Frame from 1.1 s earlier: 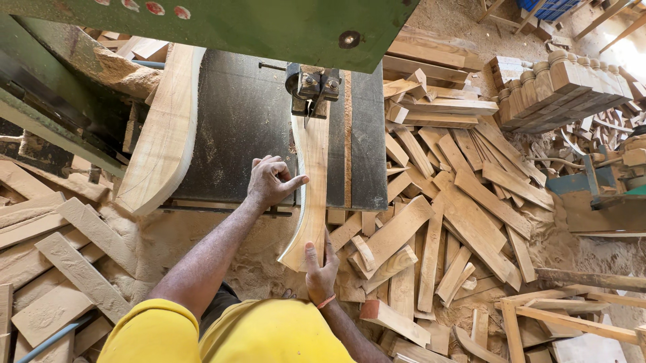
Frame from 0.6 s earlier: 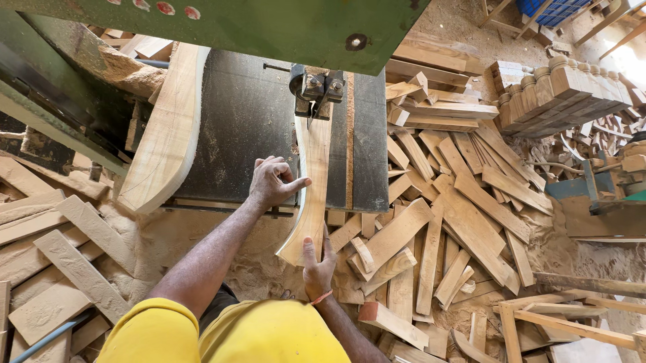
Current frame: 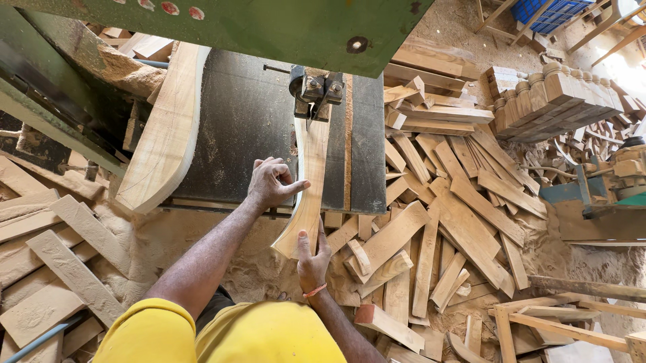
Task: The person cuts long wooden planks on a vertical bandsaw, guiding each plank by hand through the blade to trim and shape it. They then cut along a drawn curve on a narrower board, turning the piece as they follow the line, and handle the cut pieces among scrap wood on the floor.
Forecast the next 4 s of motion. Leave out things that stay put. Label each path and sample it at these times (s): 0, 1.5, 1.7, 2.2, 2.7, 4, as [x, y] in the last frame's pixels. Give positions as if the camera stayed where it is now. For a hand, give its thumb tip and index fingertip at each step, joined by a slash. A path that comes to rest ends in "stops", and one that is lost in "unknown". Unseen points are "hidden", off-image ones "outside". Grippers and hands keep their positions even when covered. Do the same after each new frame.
left hand: [312, 186]/[285, 187] [305, 189]/[280, 196] [301, 191]/[280, 197] [283, 243]/[277, 219] [281, 243]/[277, 218] [283, 234]/[281, 209]
right hand: [302, 233]/[315, 216] [299, 225]/[309, 210] [301, 224]/[311, 211] [300, 222]/[310, 205] [312, 221]/[315, 208] [312, 210]/[317, 197]

